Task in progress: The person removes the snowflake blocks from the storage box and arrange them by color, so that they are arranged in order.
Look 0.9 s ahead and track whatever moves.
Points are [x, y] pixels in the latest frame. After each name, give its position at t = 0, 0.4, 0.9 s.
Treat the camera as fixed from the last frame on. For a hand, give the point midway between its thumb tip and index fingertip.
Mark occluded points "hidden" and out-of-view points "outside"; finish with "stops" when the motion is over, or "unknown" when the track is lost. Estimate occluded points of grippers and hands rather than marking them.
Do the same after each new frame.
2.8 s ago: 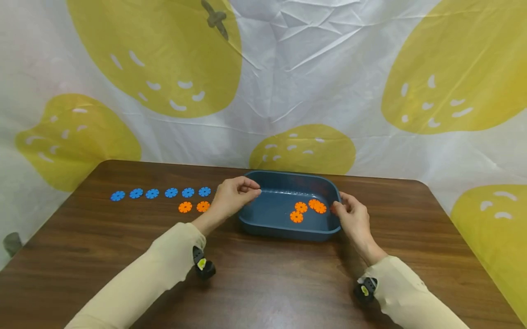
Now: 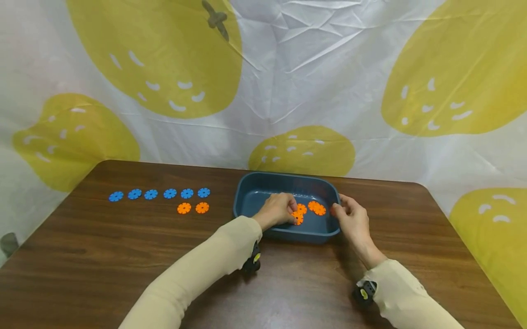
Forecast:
orange snowflake block: [298, 218] [298, 217] [298, 206]
left hand: [297, 214] [298, 212] [299, 202]

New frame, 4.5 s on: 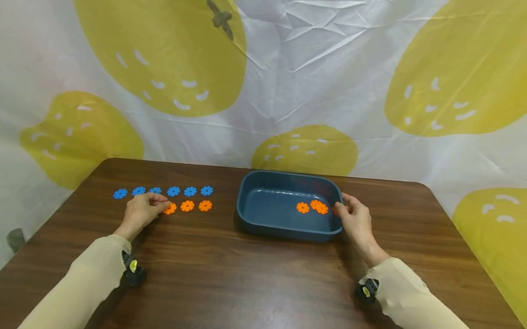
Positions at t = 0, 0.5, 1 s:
left hand: [178, 200] [210, 184] [273, 185]

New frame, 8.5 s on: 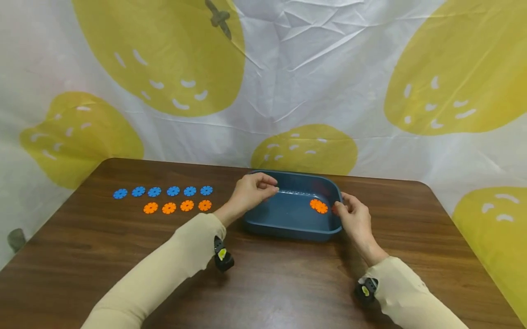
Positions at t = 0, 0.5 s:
left hand: [279, 186] [311, 194]

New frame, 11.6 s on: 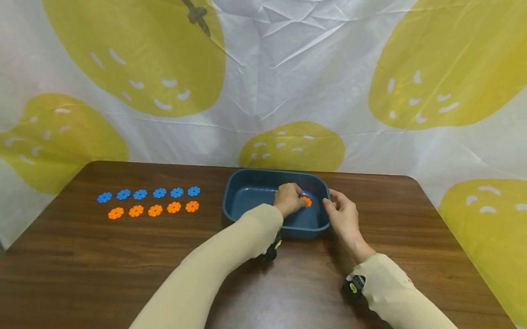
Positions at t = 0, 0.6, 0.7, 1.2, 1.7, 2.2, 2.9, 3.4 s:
orange snowflake block: [306, 202] [305, 202] [306, 202] [306, 203] [305, 203] [306, 203] [305, 203] [280, 187]
left hand: [305, 196] [306, 200] [306, 201] [305, 201] [307, 202] [307, 201] [306, 199] [281, 183]

